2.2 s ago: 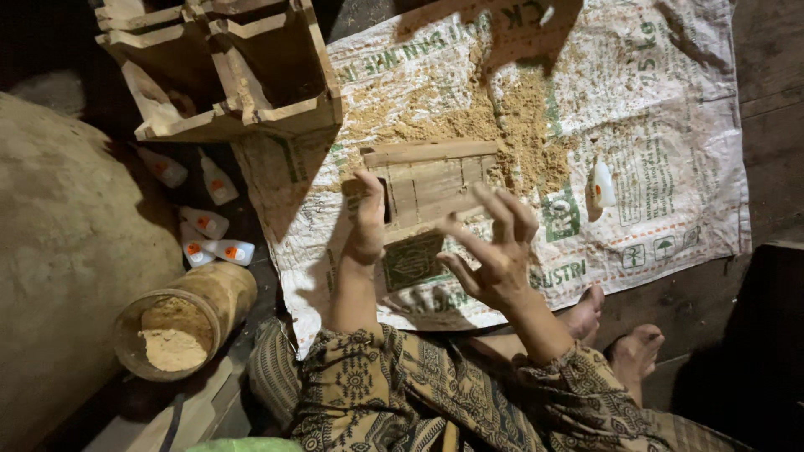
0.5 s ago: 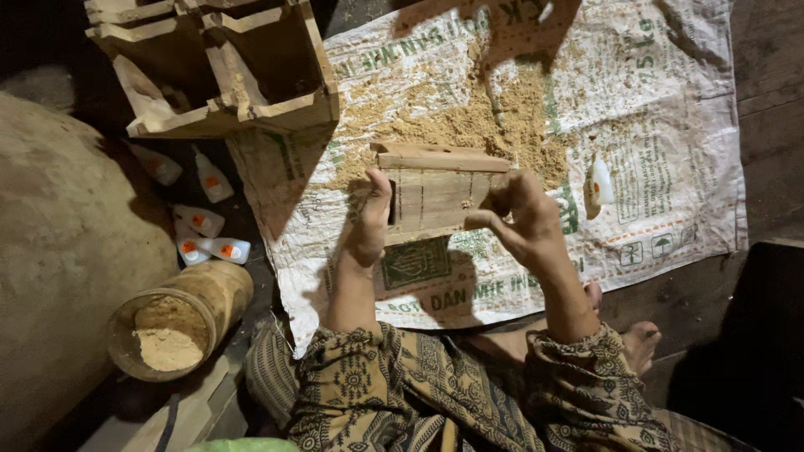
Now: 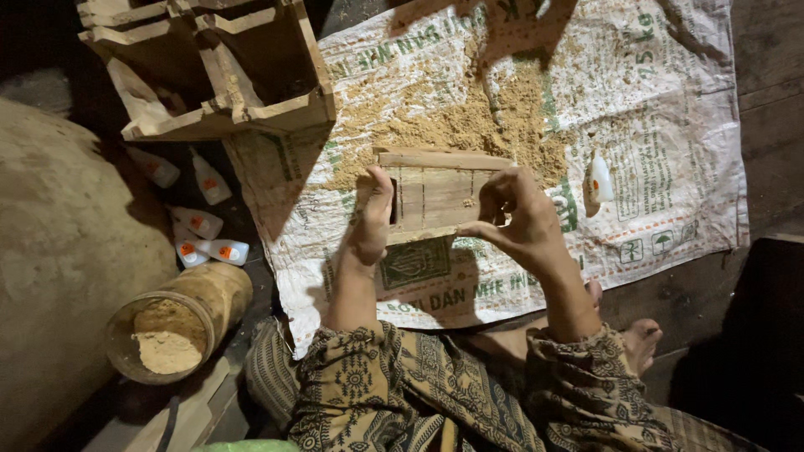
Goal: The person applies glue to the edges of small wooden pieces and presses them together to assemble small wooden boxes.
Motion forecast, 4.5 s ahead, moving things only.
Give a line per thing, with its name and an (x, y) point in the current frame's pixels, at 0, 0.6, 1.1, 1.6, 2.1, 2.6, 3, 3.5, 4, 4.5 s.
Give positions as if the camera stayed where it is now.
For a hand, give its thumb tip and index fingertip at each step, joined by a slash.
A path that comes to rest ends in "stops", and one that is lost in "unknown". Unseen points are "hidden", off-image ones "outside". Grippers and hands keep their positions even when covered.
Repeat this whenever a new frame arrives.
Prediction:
small tapered wooden box: (442, 196) (443, 196) (440, 188) (441, 192) (441, 197) (444, 198) (442, 183) (437, 176) (435, 178) (438, 169)
white glue bottle: (601, 178) (601, 178) (601, 178) (601, 178) (601, 178) (601, 178) (601, 178) (608, 177) (613, 177) (447, 240)
left hand: (384, 187)/(401, 177) (388, 173)/(402, 176) (374, 179)/(390, 184) (380, 181)/(400, 186) (387, 164)/(408, 207) (390, 174)/(409, 191) (392, 184)/(382, 169) (382, 186)/(376, 172) (382, 186)/(377, 178) (370, 186)/(361, 168)
right hand: (467, 228)/(495, 193) (446, 230)/(490, 179) (549, 195)/(551, 199) (469, 211)/(476, 214) (455, 207)/(479, 181) (457, 192)/(482, 173) (429, 250)/(423, 216) (587, 176)/(597, 169) (605, 185)/(611, 181) (449, 249)/(452, 232)

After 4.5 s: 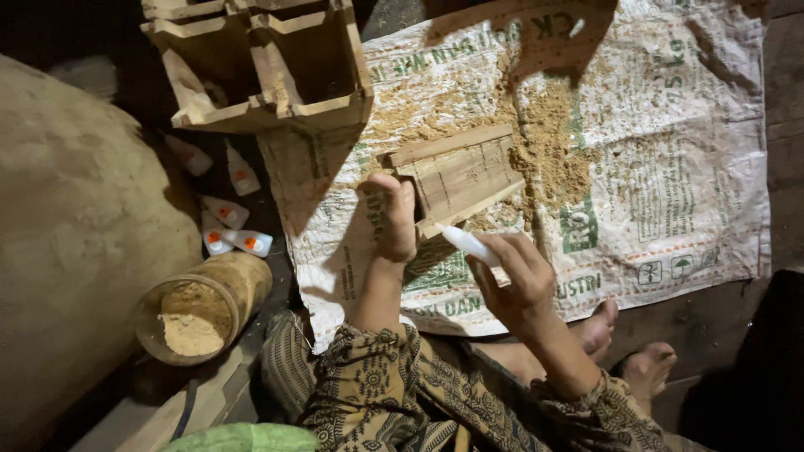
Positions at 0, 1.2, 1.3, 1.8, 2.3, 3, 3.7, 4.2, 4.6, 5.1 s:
small tapered wooden box: (460, 177) (460, 180) (459, 180) (457, 181) (456, 182) (453, 186) (455, 188) stops
white glue bottle: (472, 246) (460, 260) (462, 260) (484, 250) (505, 242) (530, 229) (559, 222) (536, 232) (544, 230) (611, 213)
left hand: (392, 189)/(384, 172) (408, 186)/(397, 168) (409, 186)/(396, 169) (401, 188)/(399, 178) (402, 189)/(400, 185) (401, 189)/(404, 194) (406, 188)/(409, 194) (407, 192)/(398, 187) (408, 192)/(392, 178) (406, 196)/(385, 175)
right hand: (469, 256)/(474, 239) (467, 267)/(466, 257) (468, 267)/(468, 256) (487, 257)/(489, 249) (503, 248)/(509, 239) (528, 236)/(534, 228) (555, 225)/(566, 219) (535, 238)/(541, 232) (544, 243)/(547, 232) (611, 229)/(634, 209)

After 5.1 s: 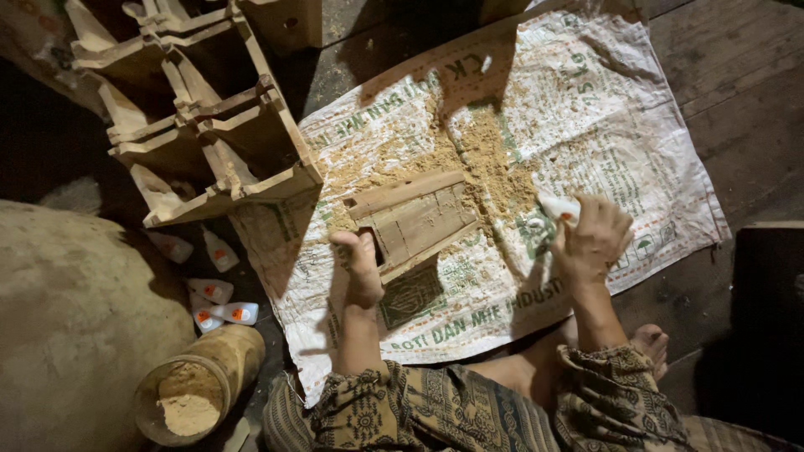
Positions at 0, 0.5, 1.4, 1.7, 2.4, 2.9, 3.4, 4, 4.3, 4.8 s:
small tapered wooden box: (415, 222) (435, 220) (404, 201) (395, 200) (384, 185) (405, 196) (418, 208) (422, 212) stops
left hand: (373, 234)/(347, 220) (404, 247)/(393, 257) (391, 250)/(389, 223) (367, 242)/(375, 230) (369, 237)/(373, 234) (386, 223)/(372, 248) (386, 224)/(376, 248) (390, 220)/(395, 235) stops
right hand: (565, 222)/(578, 200) (479, 192)/(468, 189) (484, 227)/(482, 195) (474, 228)/(469, 194) (448, 211)/(456, 181) (480, 206)/(484, 206) (465, 229)/(470, 218) (479, 228)/(479, 217) (471, 237)/(474, 217) (468, 231)/(474, 212)

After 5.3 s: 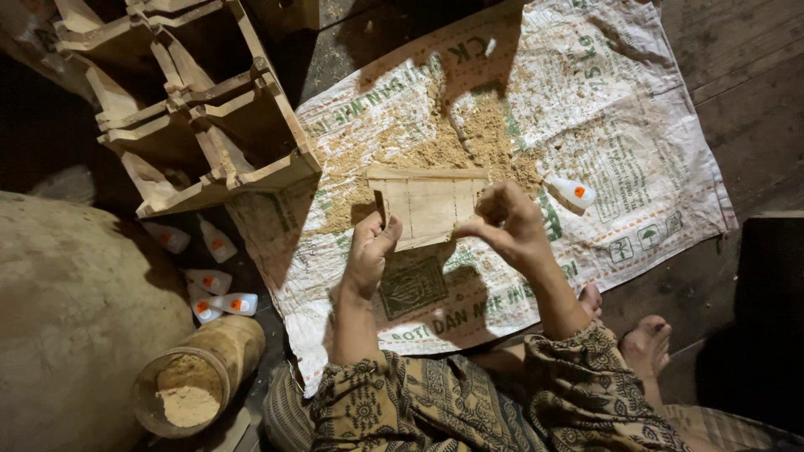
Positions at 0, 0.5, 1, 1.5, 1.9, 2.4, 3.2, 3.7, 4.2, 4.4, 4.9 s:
small tapered wooden box: (428, 207) (432, 206) (432, 201) (427, 197) (417, 191) (422, 189) (423, 189) (426, 187) (414, 186) (420, 186) (423, 187)
left hand: (397, 211)/(401, 230) (396, 219)/(405, 229) (397, 218)/(407, 231) (398, 219)/(403, 235) (373, 219)/(384, 221) (377, 222)/(377, 202) (378, 232)/(371, 206) (374, 228)/(364, 207) (374, 230)/(361, 208) (378, 223)/(370, 205) (371, 222)/(366, 198)
right hand: (462, 226)/(482, 205) (454, 234)/(487, 197) (475, 215)/(492, 182) (495, 185)/(494, 177) (492, 211)/(498, 212) (414, 248)/(419, 224) (428, 250)/(431, 221) (423, 265)/(415, 243) (478, 213)/(488, 217) (473, 207)/(484, 216) (421, 245)/(424, 220)

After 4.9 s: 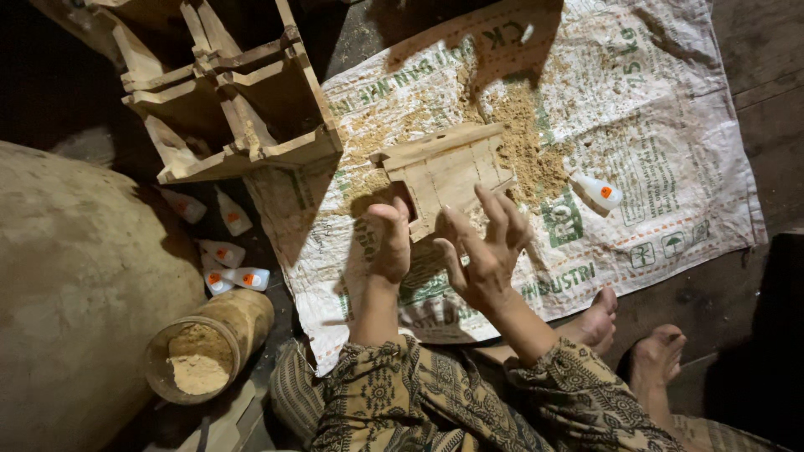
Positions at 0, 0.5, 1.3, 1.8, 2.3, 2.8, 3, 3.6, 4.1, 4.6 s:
small tapered wooden box: (446, 176) (451, 176) (448, 185) (443, 187) (437, 191) (447, 200) (447, 200) (437, 193) (440, 200) (441, 201)
left hand: (391, 208)/(387, 183) (411, 219)/(419, 226) (399, 214)/(413, 216) (366, 208)/(408, 197) (371, 205)/(393, 197) (359, 219)/(403, 198) (366, 210)/(396, 193) (361, 201)/(393, 195) (355, 214)/(389, 192) (354, 211)/(395, 191)
right hand: (441, 235)/(446, 210) (425, 252)/(426, 225) (422, 263)/(417, 243) (456, 243)/(453, 219) (498, 221)/(503, 218) (507, 215)/(509, 207) (499, 220)/(510, 192) (498, 207)/(502, 208) (499, 223)/(505, 211) (508, 214)/(504, 204)

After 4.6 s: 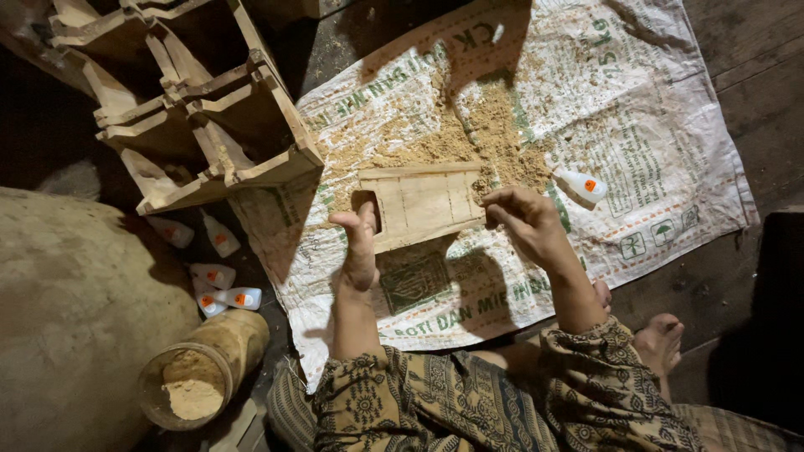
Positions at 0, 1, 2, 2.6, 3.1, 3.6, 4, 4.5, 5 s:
left hand: (338, 222)/(379, 198) (342, 232)/(378, 201) (349, 222)/(381, 205) (345, 225)/(390, 200) (354, 224)/(395, 203) (348, 234)/(383, 203) (359, 221)/(384, 210) (351, 222)/(394, 215) (358, 218)/(400, 231)
right hand: (491, 213)/(487, 204) (469, 231)/(494, 194) (504, 208)/(507, 210) (459, 226)/(478, 195) (464, 208)/(483, 189) (483, 196)/(491, 183) (507, 213)/(508, 217) (453, 231)/(463, 230) (466, 207)/(496, 176)

